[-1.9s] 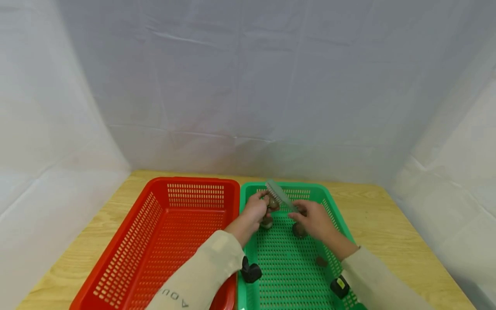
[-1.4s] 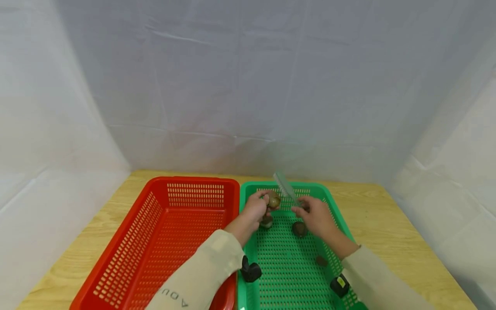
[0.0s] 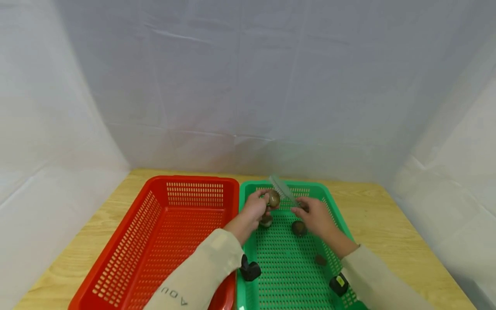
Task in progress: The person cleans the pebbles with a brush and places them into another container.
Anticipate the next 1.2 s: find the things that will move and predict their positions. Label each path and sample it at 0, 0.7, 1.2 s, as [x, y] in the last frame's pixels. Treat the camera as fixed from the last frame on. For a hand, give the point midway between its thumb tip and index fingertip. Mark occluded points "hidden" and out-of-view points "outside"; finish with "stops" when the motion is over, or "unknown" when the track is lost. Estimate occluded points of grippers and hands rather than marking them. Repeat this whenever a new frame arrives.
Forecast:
pale green scrub brush: [285, 193] [279, 192] [278, 200]
right hand: [284, 202] [277, 202] [277, 209]

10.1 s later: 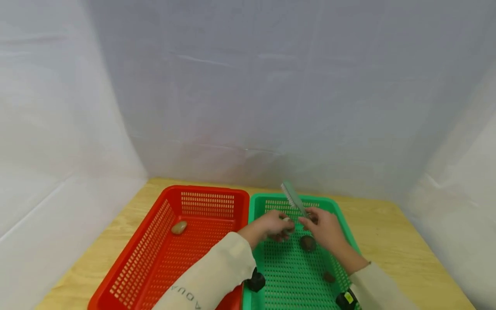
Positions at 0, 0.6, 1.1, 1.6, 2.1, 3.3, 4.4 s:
pale green scrub brush: hidden [294, 201] [290, 208] [289, 209] [295, 207] [290, 211] [288, 207]

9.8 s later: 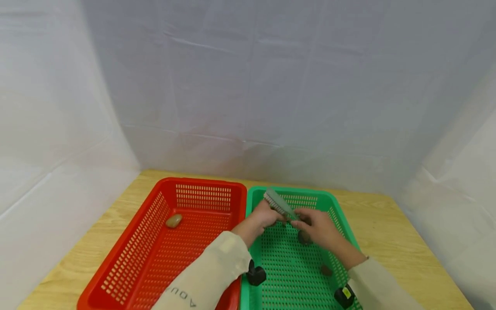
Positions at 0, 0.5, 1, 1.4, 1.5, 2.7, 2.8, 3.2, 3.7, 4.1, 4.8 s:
pale green scrub brush: [284, 208] [285, 209] [296, 203] [286, 204] [286, 204] [294, 199] [292, 197] [289, 199] stops
left hand: [278, 210] [277, 210] [278, 206] [277, 207] [278, 208] [276, 199] [274, 199] [275, 201] [278, 203] [277, 202] [274, 197]

